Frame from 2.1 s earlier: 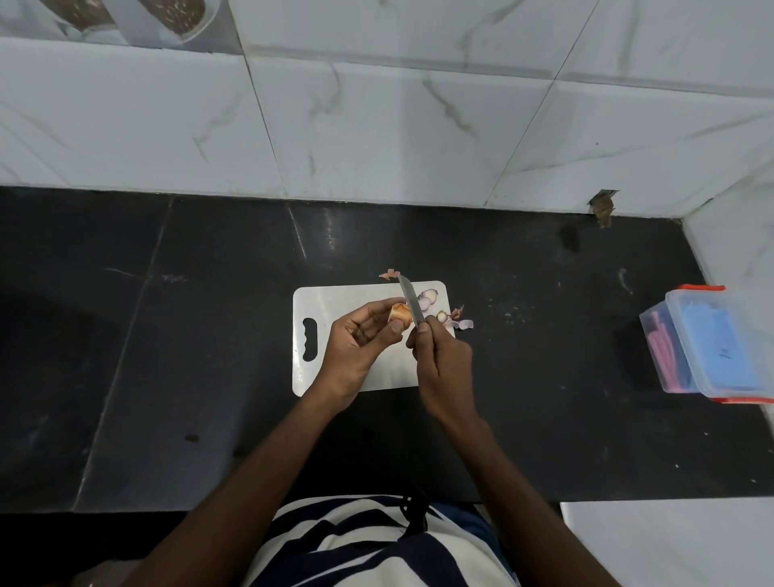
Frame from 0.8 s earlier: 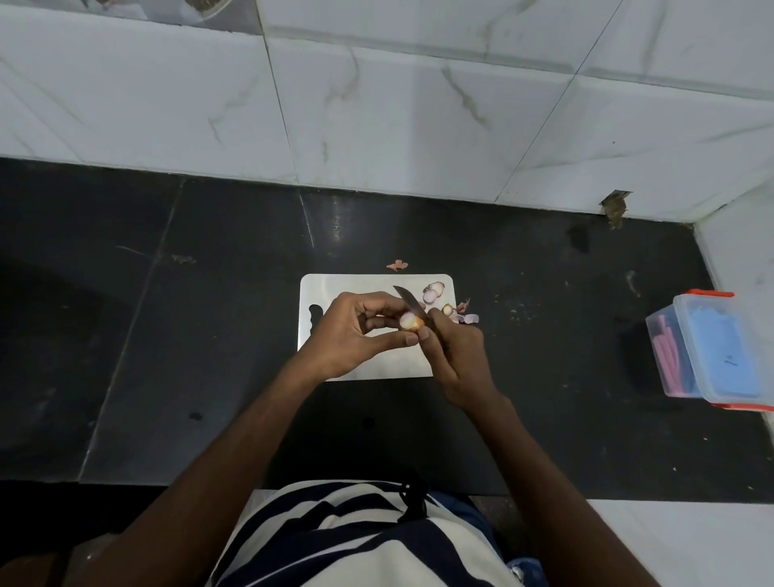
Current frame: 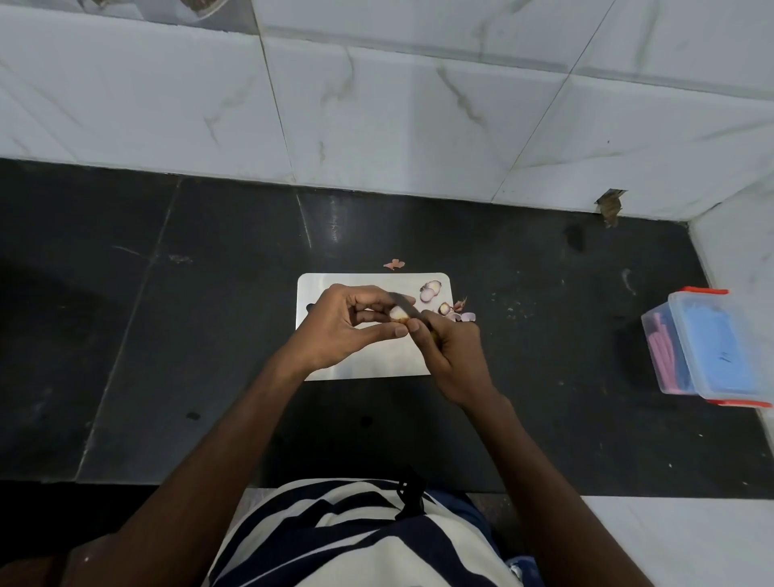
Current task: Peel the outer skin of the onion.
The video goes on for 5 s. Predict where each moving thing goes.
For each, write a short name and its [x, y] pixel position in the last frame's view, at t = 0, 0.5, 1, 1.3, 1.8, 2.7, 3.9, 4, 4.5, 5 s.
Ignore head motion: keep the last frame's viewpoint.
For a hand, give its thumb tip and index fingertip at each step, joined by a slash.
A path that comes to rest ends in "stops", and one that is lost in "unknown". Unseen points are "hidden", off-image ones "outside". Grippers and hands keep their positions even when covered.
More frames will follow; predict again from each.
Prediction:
small onion: [400, 315] [404, 317] [404, 317] [402, 317] [401, 316] [395, 318] [398, 333] [399, 332] [405, 324] [413, 321]
yellow-handled knife: [418, 317] [427, 322] [427, 321] [433, 313] [417, 315] [417, 318] [432, 317] [437, 316] [447, 308] [454, 306]
left hand: [401, 326]/[406, 307] [401, 330]/[404, 309] [402, 329]/[403, 306] [397, 328]/[400, 300] [396, 326]/[399, 300] [393, 328]/[395, 305] [399, 349]/[403, 295] [399, 347]/[404, 291] [403, 340]/[411, 289] [412, 331]/[418, 285]
right hand: [415, 316]/[417, 343] [417, 320]/[429, 343] [410, 323]/[428, 346] [443, 311]/[436, 348] [427, 317]/[429, 348] [424, 320]/[436, 342] [403, 324]/[414, 322] [403, 324]/[416, 323] [420, 320]/[418, 322] [425, 317]/[429, 320]

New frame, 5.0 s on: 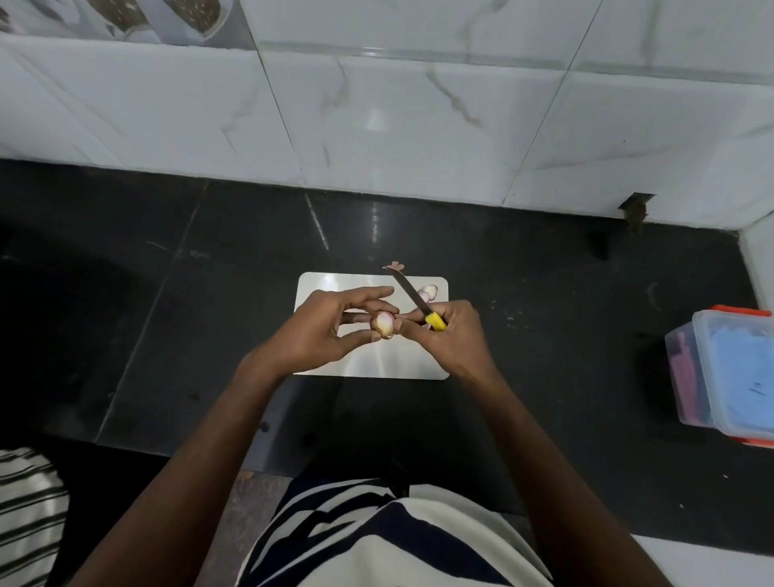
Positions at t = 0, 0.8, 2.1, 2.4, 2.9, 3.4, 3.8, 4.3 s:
yellow-handled knife: [427, 311] [429, 313] [418, 311] [423, 304] [427, 309] [442, 306] [433, 303] [417, 321]
left hand: [379, 333]/[389, 288] [384, 337]/[390, 289] [380, 341]/[388, 294] [374, 340]/[386, 310] [393, 324]/[389, 316] [379, 319]/[383, 304] [381, 318]/[377, 308] [391, 322]/[385, 315]
right hand: [395, 321]/[402, 323] [401, 320]/[403, 320] [385, 318]/[404, 327] [397, 324]/[400, 330] [399, 320]/[400, 330] [420, 315]/[421, 325] [424, 314]/[438, 314] [388, 325]/[400, 321]

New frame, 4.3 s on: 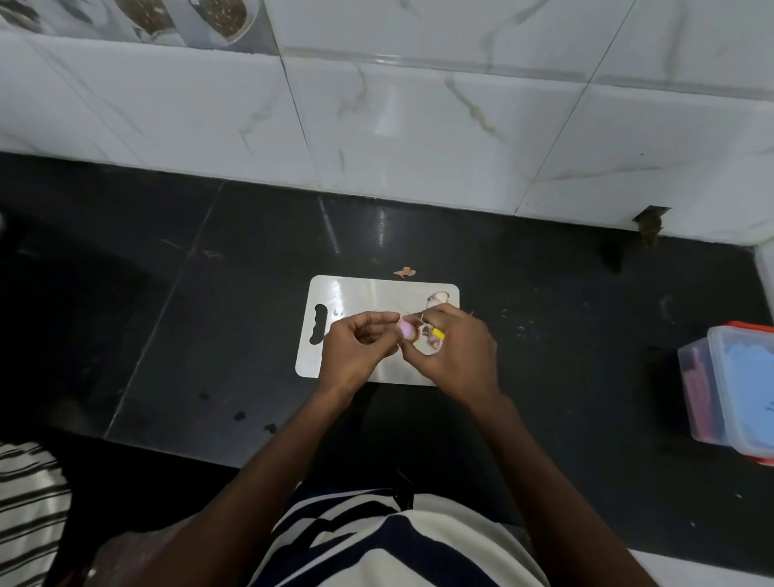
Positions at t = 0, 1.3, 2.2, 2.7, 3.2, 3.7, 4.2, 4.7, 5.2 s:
small onion: [406, 329] [413, 332] [399, 332] [399, 327] [401, 327] [404, 322] [391, 312] [386, 309] [375, 305]
yellow-handled knife: [431, 328] [450, 325] [435, 326] [441, 326] [440, 331] [445, 334] [417, 311] [404, 309] [392, 318]
left hand: [404, 328]/[398, 321] [409, 342]/[399, 324] [393, 343]/[386, 319] [392, 336]/[382, 324] [393, 337]/[384, 332] [406, 346]/[394, 302] [388, 323]/[387, 291] [379, 318]/[385, 296] [371, 314]/[374, 293]
right hand: [402, 331]/[413, 327] [415, 327]/[415, 336] [400, 328]/[395, 340] [401, 324]/[404, 340] [402, 324]/[406, 338] [404, 321]/[411, 325] [429, 315]/[413, 328] [419, 317]/[420, 330] [405, 325]/[405, 343]

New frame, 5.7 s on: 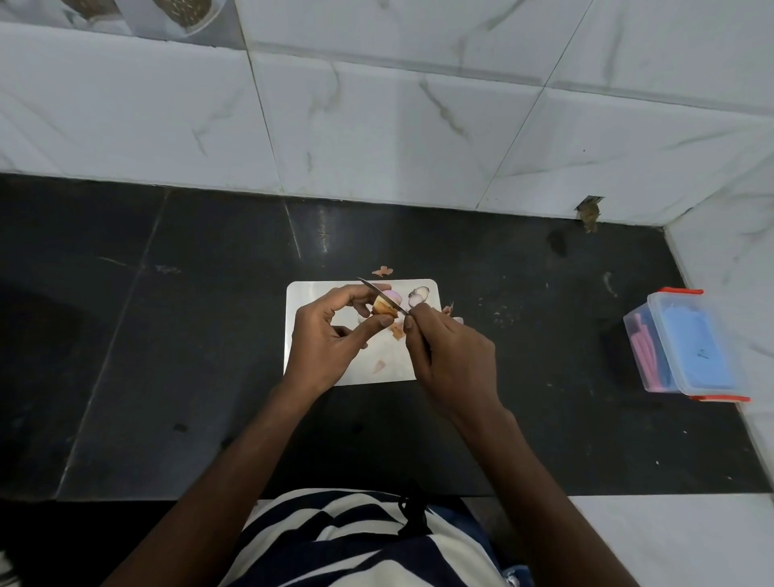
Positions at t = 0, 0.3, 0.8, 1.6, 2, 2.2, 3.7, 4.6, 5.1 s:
small onion: [386, 304] [388, 300] [391, 300] [403, 318] [404, 320] [405, 322] [417, 311] [402, 289] [406, 287]
yellow-handled knife: [403, 311] [405, 305] [417, 299] [432, 314] [432, 319] [435, 316] [451, 297] [459, 279] [428, 279]
left hand: [385, 312]/[380, 292] [386, 312]/[378, 293] [394, 309]/[385, 287] [397, 332]/[395, 303] [401, 331]/[399, 304] [399, 331]/[401, 301] [407, 312]/[407, 308] [398, 299]/[395, 283] [406, 301]/[403, 275]
right hand: [418, 318]/[420, 331] [430, 330]/[425, 325] [434, 311]/[432, 317] [415, 318]/[416, 306] [415, 319]/[415, 311] [418, 315]/[417, 316] [426, 315]/[426, 306] [427, 285]/[427, 277] [437, 279]/[425, 307]

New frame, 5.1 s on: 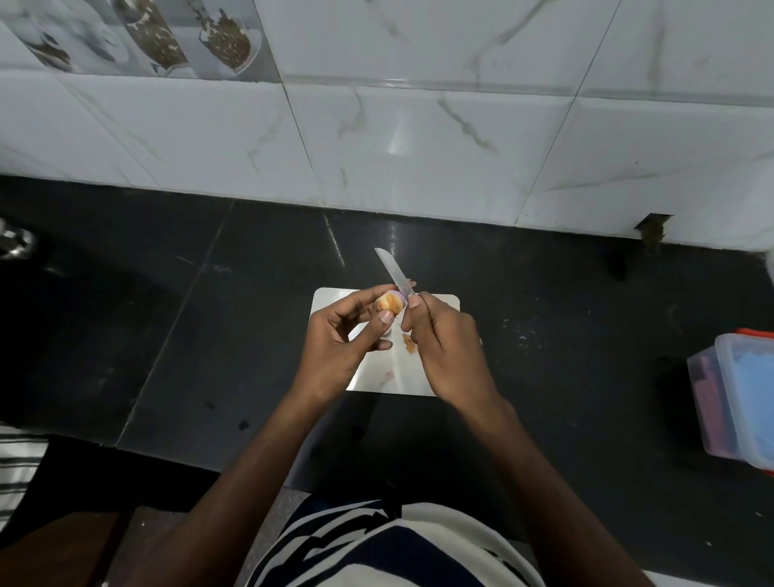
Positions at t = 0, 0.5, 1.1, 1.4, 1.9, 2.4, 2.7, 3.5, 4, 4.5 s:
small onion: [389, 303] [390, 303] [392, 312] [392, 307] [394, 308] [383, 325] [389, 347] [399, 340] [394, 333] [397, 334]
yellow-handled knife: [409, 297] [411, 299] [409, 308] [406, 303] [410, 302] [450, 326] [453, 331] [435, 325] [424, 335] [420, 340]
left hand: [387, 316]/[389, 290] [391, 316]/[388, 289] [393, 323]/[393, 296] [391, 319]/[393, 289] [392, 317]/[394, 289] [383, 330]/[385, 317] [390, 349]/[393, 342] [396, 346]/[398, 325] [395, 336]/[396, 320] [397, 338]/[397, 327]
right hand: [417, 297]/[405, 323] [416, 301]/[410, 335] [407, 311]/[403, 343] [404, 309]/[397, 341] [411, 306]/[411, 346] [442, 323]/[453, 352] [447, 340]/[448, 346] [410, 329]/[410, 321] [406, 339]/[406, 331] [413, 337]/[410, 322]

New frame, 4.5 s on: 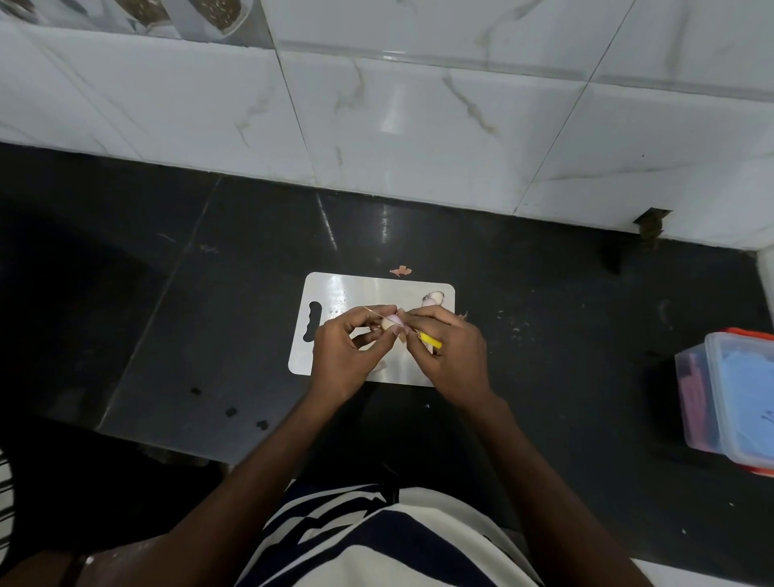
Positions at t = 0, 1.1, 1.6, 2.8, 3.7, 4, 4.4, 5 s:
small onion: [393, 324] [398, 333] [390, 339] [387, 340] [378, 331] [378, 331] [374, 321] [371, 314]
yellow-handled knife: [416, 332] [418, 331] [422, 335] [415, 333] [413, 316] [449, 310] [440, 305] [392, 318]
left hand: [393, 329]/[393, 318] [396, 338]/[397, 324] [393, 340]/[397, 319] [384, 352]/[388, 315] [378, 334]/[368, 297] [378, 335]/[367, 298] [375, 335]/[374, 309] [363, 317]/[370, 297]
right hand: [409, 328]/[406, 313] [404, 331]/[409, 321] [403, 331]/[408, 325] [402, 336]/[407, 317] [398, 319]/[403, 318] [432, 306]/[436, 319] [445, 309]/[438, 320] [388, 312]/[383, 342]

